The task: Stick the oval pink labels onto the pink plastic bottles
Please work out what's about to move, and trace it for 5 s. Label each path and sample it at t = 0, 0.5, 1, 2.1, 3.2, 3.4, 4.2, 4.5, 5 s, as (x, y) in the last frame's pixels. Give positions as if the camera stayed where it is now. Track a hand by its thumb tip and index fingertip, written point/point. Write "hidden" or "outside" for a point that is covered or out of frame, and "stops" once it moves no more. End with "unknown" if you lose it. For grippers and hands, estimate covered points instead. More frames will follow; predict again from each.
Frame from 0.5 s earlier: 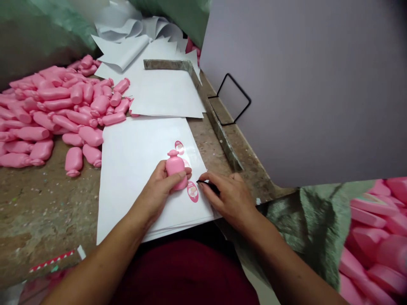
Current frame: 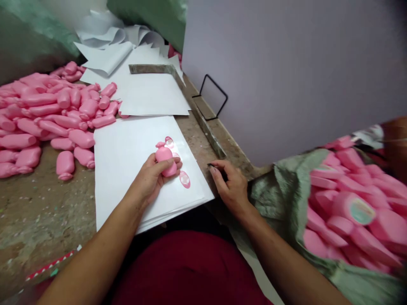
pink plastic bottle: (165, 160) (166, 158) (163, 159) (165, 162) (140, 161) (64, 178) (89, 193) (166, 173) (166, 167)
thin black tweezers: (216, 169) (224, 160) (225, 156) (222, 158) (191, 158) (182, 154) (190, 163) (197, 176) (196, 179)
left hand: (175, 159)/(171, 154) (175, 160)/(171, 153) (171, 160)/(167, 152) (174, 162)/(166, 155) (145, 158)/(143, 153) (86, 174)/(84, 169) (106, 194)/(96, 184) (175, 177)/(171, 168) (173, 162)/(170, 158)
right hand: (212, 168)/(209, 164) (220, 161)/(219, 156) (221, 158)/(220, 153) (220, 159)/(219, 154) (192, 161)/(188, 161) (183, 154)/(182, 155) (190, 165)/(188, 165) (193, 178)/(189, 177) (190, 177)/(188, 179)

